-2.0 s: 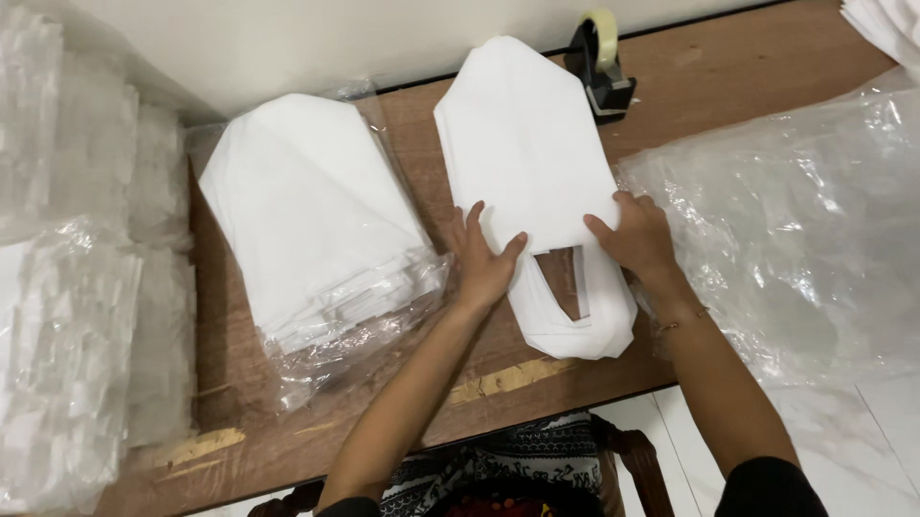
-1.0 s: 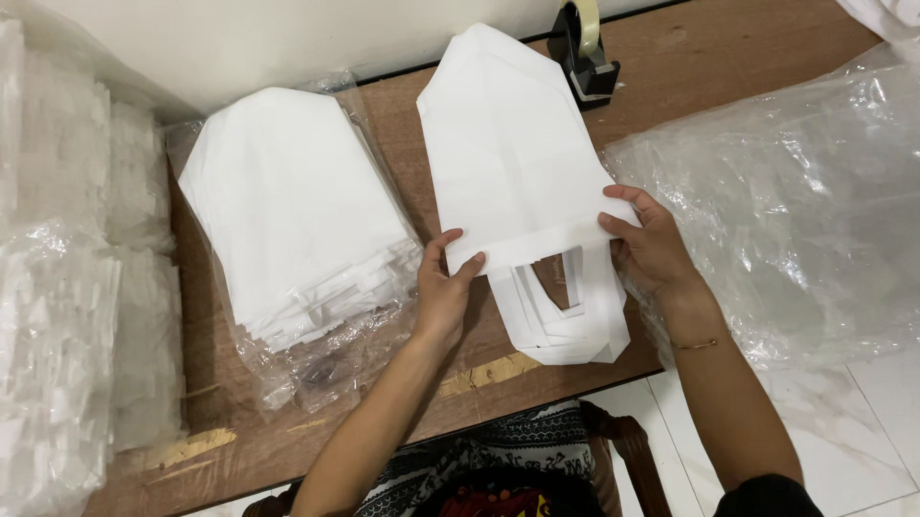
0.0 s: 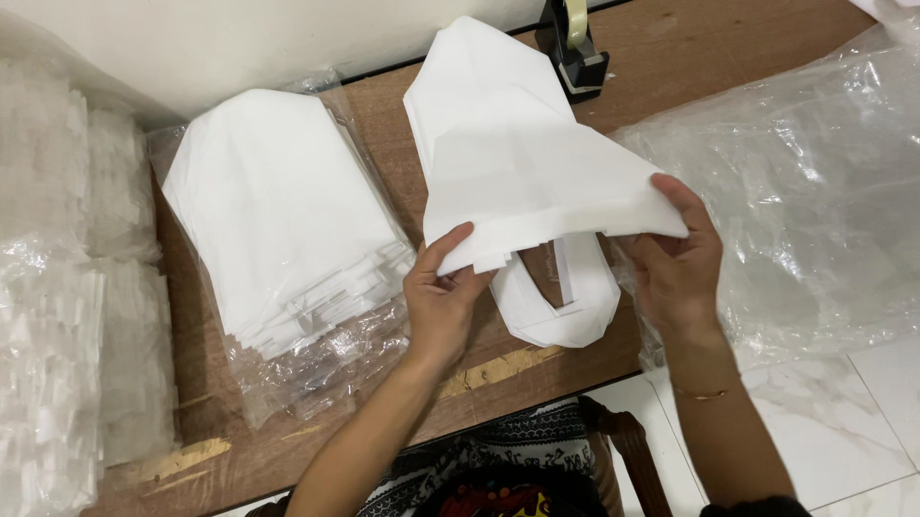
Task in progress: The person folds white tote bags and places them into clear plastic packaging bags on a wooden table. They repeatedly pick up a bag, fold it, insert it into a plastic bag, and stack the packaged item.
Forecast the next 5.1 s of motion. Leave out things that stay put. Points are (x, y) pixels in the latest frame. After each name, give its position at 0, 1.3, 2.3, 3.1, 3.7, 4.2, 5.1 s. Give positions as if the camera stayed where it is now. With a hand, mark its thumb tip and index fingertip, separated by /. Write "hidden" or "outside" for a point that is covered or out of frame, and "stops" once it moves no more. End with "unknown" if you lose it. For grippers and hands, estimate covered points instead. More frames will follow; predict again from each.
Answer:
white tote bag: (535, 180) (535, 237) (461, 435) (356, 391) (288, 345) (244, 251) (220, 230)
clear plastic package of tote bags: (285, 237) (282, 244) (258, 247) (251, 246) (240, 258) (247, 272) (239, 258)
left hand: (500, 268)/(471, 225) (325, 374)/(346, 362) (289, 338)/(340, 291) (305, 342)/(340, 307) (282, 376)/(327, 334) (291, 381)/(317, 352) (239, 352)/(223, 305)
right hand: (621, 233)/(663, 183) (604, 326)/(595, 323) (572, 486)/(573, 427) (438, 426)/(424, 406) (363, 384)/(381, 345) (296, 271)/(280, 281) (370, 369)/(350, 373)

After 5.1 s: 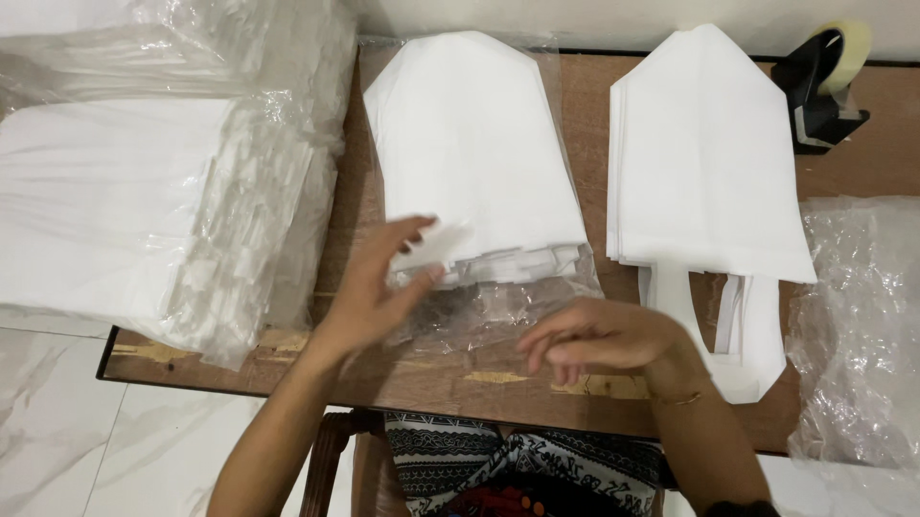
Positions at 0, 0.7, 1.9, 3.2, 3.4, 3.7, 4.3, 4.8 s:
left hand: (437, 272)/(438, 223) (382, 69)/(384, 76) (382, 229)/(391, 217) (489, 351)/(478, 306) (483, 308)/(487, 302) (480, 322)/(482, 315) (645, 363)/(664, 310) (667, 250)/(636, 211)
right hand: (545, 338)/(511, 333) (537, 81)/(532, 80) (583, 195)/(566, 179) (532, 367)/(528, 370) (471, 343)/(473, 320) (457, 328)/(457, 297) (664, 344)/(637, 336) (761, 265)/(792, 249)

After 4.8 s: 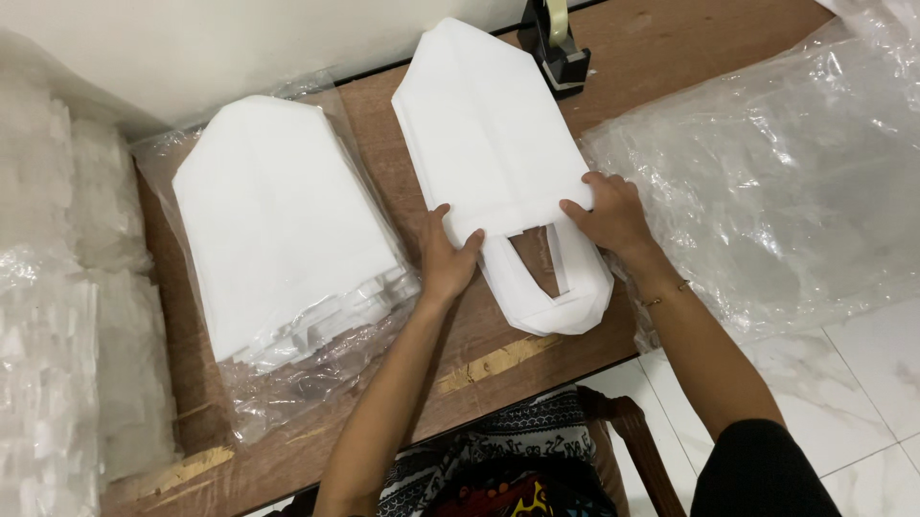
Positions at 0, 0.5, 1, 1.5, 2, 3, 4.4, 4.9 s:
white tote bag: (489, 135) (492, 127) (487, 124) (508, 146) (535, 190) (525, 240) (440, 413) (427, 399)
clear plastic package of tote bags: (287, 251) (287, 251) (287, 251) (287, 251) (287, 251) (287, 251) (278, 233) (292, 228)
left hand: (479, 228)/(446, 203) (468, 213)/(437, 194) (467, 213)/(442, 170) (473, 199)/(459, 176) (526, 274)/(518, 241) (321, 359)/(343, 364) (329, 323)/(362, 287) (385, 279)/(390, 285)
right hand: (568, 204)/(588, 180) (583, 167)/(590, 157) (573, 193)/(592, 145) (609, 202)/(647, 182) (580, 199)/(558, 193) (603, 334)/(603, 312) (508, 473)/(502, 428) (504, 468)/(506, 415)

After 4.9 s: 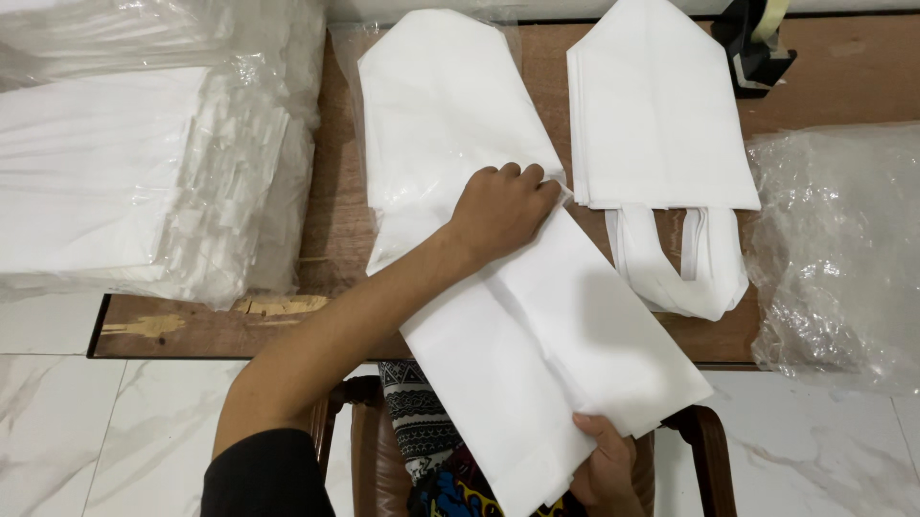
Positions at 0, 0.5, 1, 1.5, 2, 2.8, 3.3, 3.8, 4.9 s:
white tote bag: (525, 323) (502, 289) (495, 286) (471, 217) (449, 152) (441, 118) (446, 115) stops
clear plastic package of tote bags: (456, 125) (452, 129) (454, 135) (450, 147) (440, 140) (439, 142) (444, 137) stops
left hand: (531, 195)/(533, 202) (497, 202)/(530, 190) (544, 216)/(560, 210) (450, 244)/(452, 250) (427, 226)/(435, 227) (432, 244)/(437, 238) (471, 253)/(477, 244) (474, 264)/(479, 256) (477, 285)/(479, 275)
right hand: (579, 413)/(588, 371) (547, 358)/(528, 338) (545, 368)/(537, 344) (507, 293)/(493, 275) (454, 231)/(465, 209) (445, 176)/(421, 181) (463, 193)/(458, 195) (453, 209)/(444, 208) (473, 298)/(476, 297)

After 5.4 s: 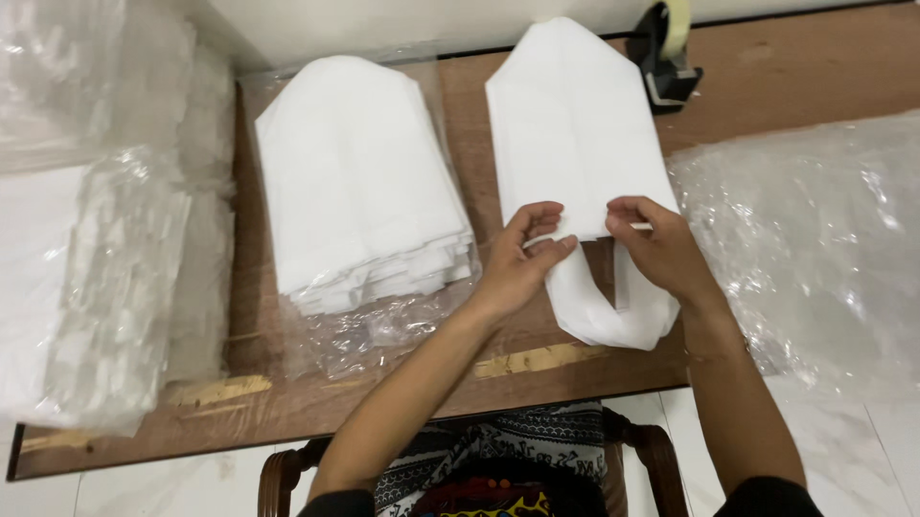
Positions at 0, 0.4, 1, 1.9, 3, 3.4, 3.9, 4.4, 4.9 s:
white tote bag: (578, 132) (575, 137) (578, 137) (586, 152) (613, 225) (616, 228) (595, 228) (547, 296) (590, 404)
clear plastic package of tote bags: (362, 205) (362, 205) (362, 205) (362, 205) (362, 205) (362, 205) (362, 205) (324, 205) (350, 197)
left hand: (573, 250)/(558, 210) (547, 232)/(516, 207) (542, 233)/(523, 214) (566, 255)/(541, 203) (597, 328)/(581, 284) (541, 389)/(546, 354) (348, 384)/(429, 368) (346, 333)/(425, 332) (341, 273)/(382, 245)
right hand: (605, 226)/(609, 206) (630, 222)/(657, 201) (656, 207)/(673, 197) (673, 255)/(703, 193) (640, 272)/(645, 265) (631, 296)/(650, 279) (648, 328)/(626, 306) (647, 404)/(646, 392) outside/(692, 499)

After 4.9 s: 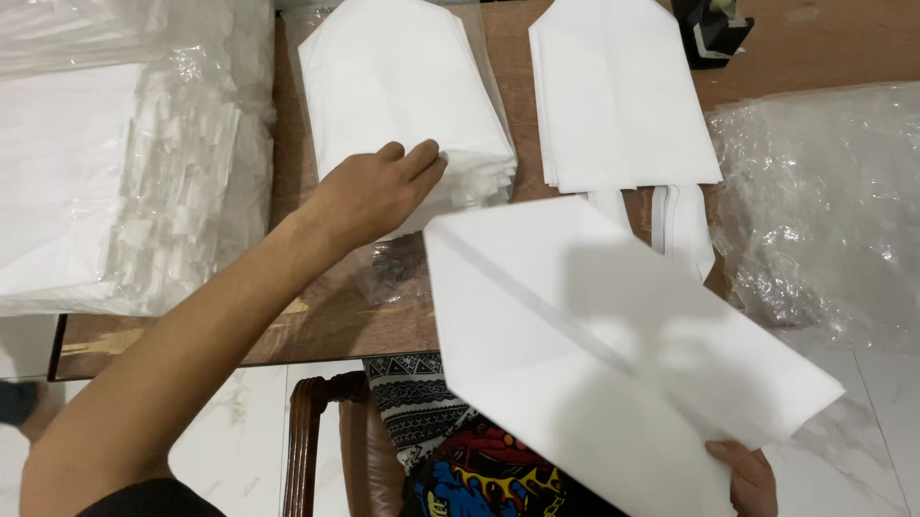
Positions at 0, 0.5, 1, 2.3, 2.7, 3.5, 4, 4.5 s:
white tote bag: (611, 356) (553, 353) (524, 341) (519, 327) (512, 321) (484, 307) (492, 303) (481, 286)
clear plastic package of tote bags: (405, 115) (407, 122) (407, 131) (404, 136) (400, 130) (409, 117) (406, 116) (411, 109)
left hand: (395, 185)/(438, 159) (429, 222)/(485, 205) (429, 214)/(490, 200) (469, 294)/(463, 266) (467, 248)/(436, 195) (483, 215)/(465, 163) (448, 201)/(403, 152) (498, 180)/(473, 134)
right hand: (714, 471)/(709, 446) (641, 436)/(636, 403) (591, 420)/(593, 392) (572, 407)/(583, 376) (565, 403)/(583, 362) (540, 396)/(548, 363) (546, 380)/(544, 352) (520, 381)/(492, 380)

